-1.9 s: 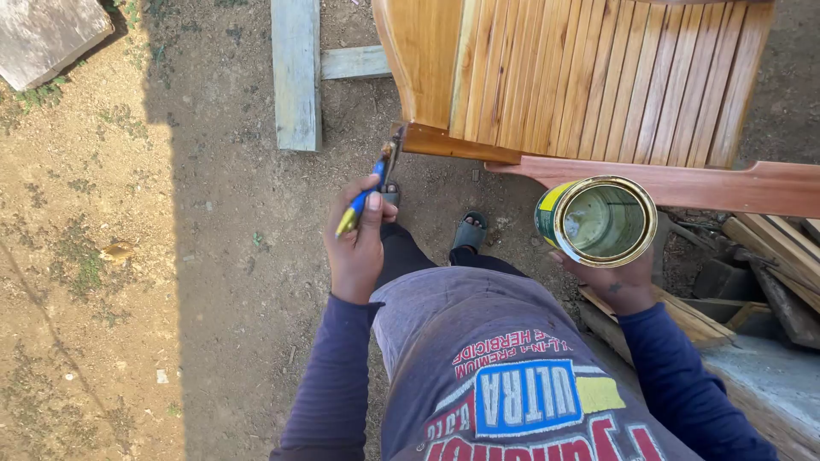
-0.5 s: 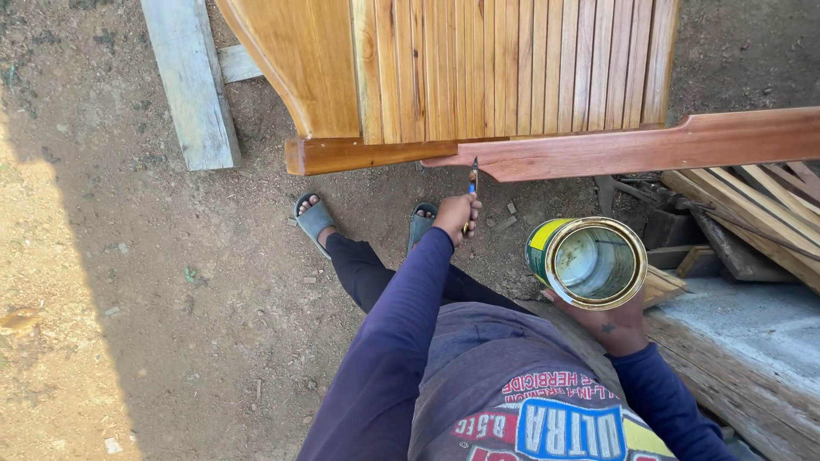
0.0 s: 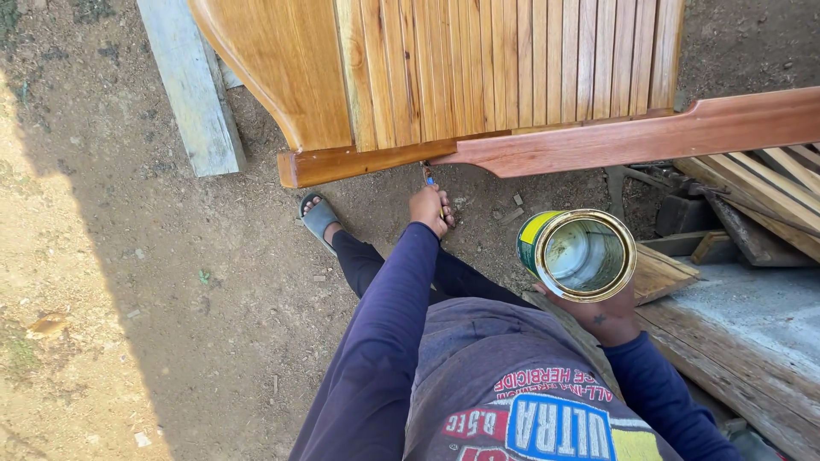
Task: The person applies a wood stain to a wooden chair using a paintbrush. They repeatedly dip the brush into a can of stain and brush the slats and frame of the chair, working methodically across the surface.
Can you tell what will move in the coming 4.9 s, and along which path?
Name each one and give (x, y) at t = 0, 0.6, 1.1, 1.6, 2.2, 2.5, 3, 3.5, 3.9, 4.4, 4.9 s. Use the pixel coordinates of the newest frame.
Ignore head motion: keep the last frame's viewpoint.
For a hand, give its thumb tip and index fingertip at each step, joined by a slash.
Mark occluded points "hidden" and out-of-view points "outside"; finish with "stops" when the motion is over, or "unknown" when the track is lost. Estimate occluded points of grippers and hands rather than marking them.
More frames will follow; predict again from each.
blue-handled paintbrush: (430, 186) (491, 178) (441, 178) (462, 183) (444, 189) (440, 184) (398, 195) (436, 187) (434, 173) (430, 188) (387, 198)
green and yellow stain can: (578, 255) (595, 258) (577, 260) (577, 264) (559, 261) (561, 261) (540, 259) (527, 259) (527, 261) (525, 255) (511, 252)
left hand: (436, 186)/(441, 193) (494, 181)/(498, 191) (442, 178)/(447, 185) (464, 189)/(467, 195) (449, 203)/(439, 202) (447, 196)/(438, 197) (411, 208)/(408, 210) (440, 201)/(433, 205) (438, 191)/(436, 191) (434, 204)/(429, 206) (401, 218)/(395, 214)
right hand: (538, 291)/(562, 245) (552, 292)/(574, 250) (539, 296)/(564, 248) (535, 300)/(568, 244) (522, 297)/(552, 240) (524, 300)/(548, 244) (509, 299)/(530, 242) (496, 301)/(516, 243) (494, 299)/(514, 245) (493, 298)/(513, 243) (483, 296)/(499, 240)

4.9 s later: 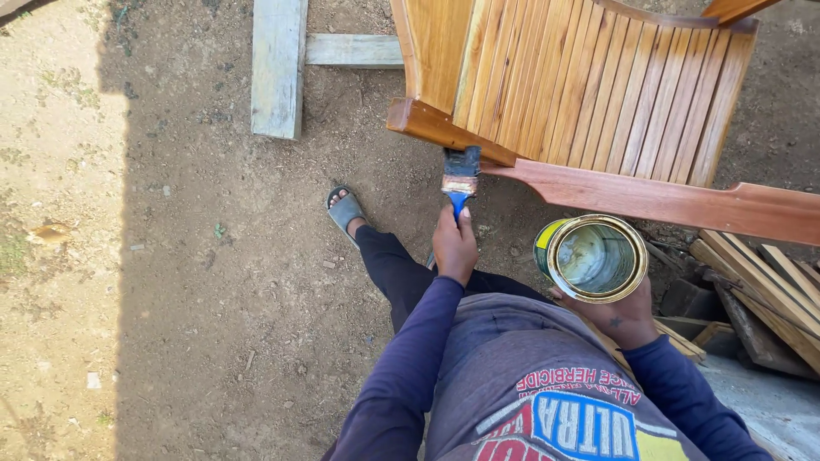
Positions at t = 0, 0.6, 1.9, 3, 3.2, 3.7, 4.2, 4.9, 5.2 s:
blue-handled paintbrush: (459, 192) (483, 195) (456, 187) (402, 179) (323, 185) (256, 177) (244, 164) (153, 167) (150, 103)
green and yellow stain can: (592, 257) (590, 253) (577, 254) (592, 222) (596, 221) (549, 254) (452, 323) (287, 327) (220, 315)
left hand: (468, 213)/(460, 209) (483, 208)/(476, 211) (465, 203)/(454, 195) (404, 203)/(393, 199) (342, 208)/(342, 209) (268, 204)/(275, 204) (232, 187)/(232, 167) (155, 177)/(156, 177) (156, 120)/(167, 120)
right hand: (554, 293)/(580, 245) (553, 291)/(575, 239) (544, 290)/(567, 232) (566, 263)/(605, 201) (566, 262)/(595, 206) (499, 277)/(537, 243) (395, 320)/(462, 305) (234, 315)/(294, 313) (170, 296)/(226, 303)

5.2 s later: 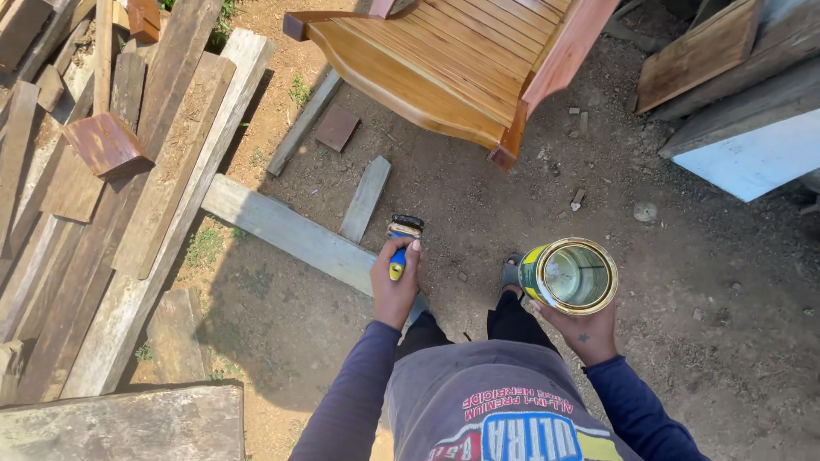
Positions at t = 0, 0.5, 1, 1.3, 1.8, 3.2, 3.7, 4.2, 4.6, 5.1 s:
blue-handled paintbrush: (401, 246) (435, 262) (423, 284) (410, 285) (437, 254) (442, 84) (437, 61) (467, 34) (427, 13) (480, 37)
green and yellow stain can: (570, 275) (571, 300) (573, 303) (563, 295) (588, 258) (633, 107) (646, 68) (644, 65) (633, 66) (632, 61)
left hand: (416, 245)/(414, 244) (448, 269)/(447, 262) (438, 297)/(435, 282) (419, 293)/(413, 276) (449, 259)/(443, 248) (454, 91)/(439, 80) (449, 67)/(435, 53) (476, 37)/(468, 32) (436, 21)/(426, 4) (494, 27)/(481, 39)
right hand: (537, 306)/(561, 270) (531, 326)/(562, 291) (531, 325)/(567, 292) (521, 323)/(549, 290) (547, 287)/(570, 257) (618, 145)/(642, 88) (615, 107)/(631, 67) (608, 104)/(626, 69) (600, 107)/(615, 69) (598, 102)/(613, 69)

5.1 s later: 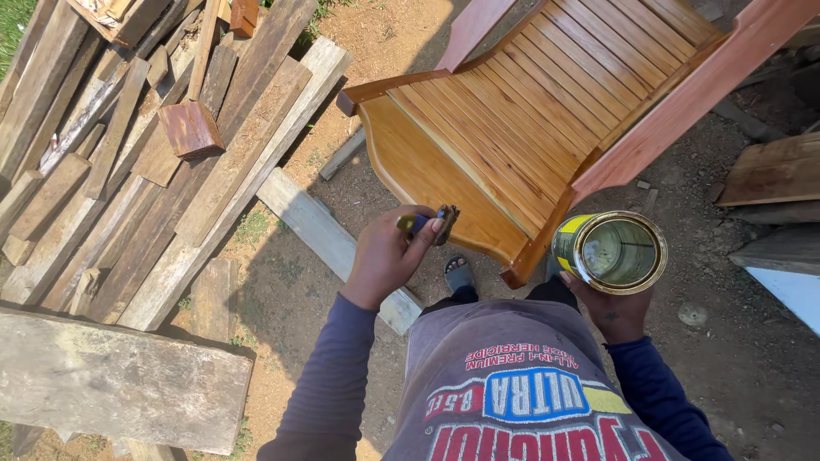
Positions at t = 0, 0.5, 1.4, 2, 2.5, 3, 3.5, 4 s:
blue-handled paintbrush: (428, 224) (490, 145) (522, 116) (515, 105) (541, 155) (496, 101) (522, 124) (474, 100)
green and yellow stain can: (612, 252) (655, 169) (687, 94) (691, 62) (674, 34) (666, 31) (671, 20) (664, 27)
left hand: (440, 224)/(433, 221) (510, 129)/(488, 140) (540, 118)/(523, 124) (531, 111)/(514, 117) (555, 147)/(551, 151) (503, 102)/(494, 103) (531, 129)/(523, 132) (489, 95)/(485, 96)
right hand: (565, 280)/(593, 251) (619, 208)/(645, 160) (658, 138)/(675, 91) (660, 111)/(671, 70) (669, 74)/(655, 32) (663, 76)/(653, 19) (668, 64)/(659, 9) (659, 73)/(663, 4)

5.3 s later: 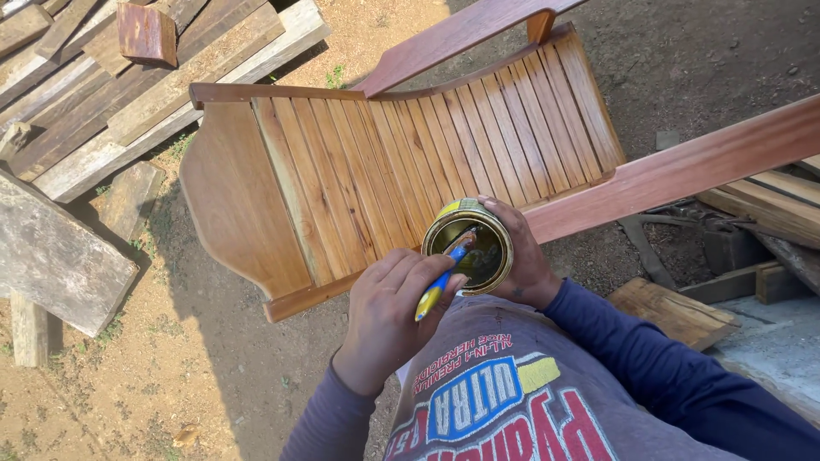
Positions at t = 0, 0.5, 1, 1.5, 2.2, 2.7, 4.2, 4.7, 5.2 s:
blue-handled paintbrush: (448, 266) (452, 241) (448, 242) (448, 237) (442, 263) (427, 264) (458, 269) (453, 276) (449, 261)
left hand: (462, 285)/(448, 261) (466, 250)/(452, 236) (461, 249)/(450, 235) (461, 244)/(448, 231) (458, 269)/(445, 253) (428, 263)/(426, 256) (469, 300)/(469, 271) (461, 296)/(458, 274) (463, 273)/(455, 256)

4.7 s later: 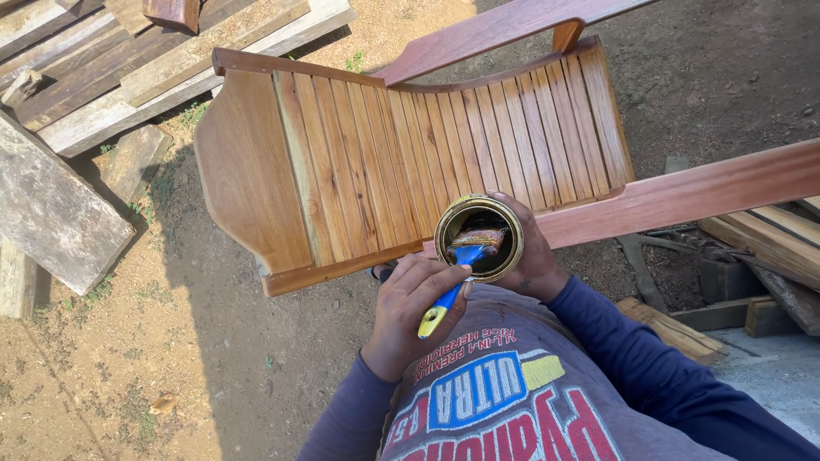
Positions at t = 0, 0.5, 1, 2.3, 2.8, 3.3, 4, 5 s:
blue-handled paintbrush: (461, 269) (458, 254) (460, 257) (372, 247) (331, 131) (324, 86) (322, 111) (317, 85)
green and yellow stain can: (479, 238) (475, 239) (470, 239) (459, 233) (474, 247) (485, 237) (490, 233) (507, 239)
left hand: (467, 290)/(467, 268) (471, 267)/(465, 250) (469, 266)/(460, 254) (321, 278)/(338, 263) (348, 139)/(335, 126) (348, 89)/(345, 86) (346, 115)/(342, 113) (345, 88)/(338, 85)
right hand: (467, 275)/(496, 200) (469, 276)/(496, 198) (469, 272)/(494, 202) (459, 271)/(472, 194) (464, 281)/(484, 210) (465, 276)/(481, 221) (471, 271)/(484, 218) (525, 214)/(502, 223)

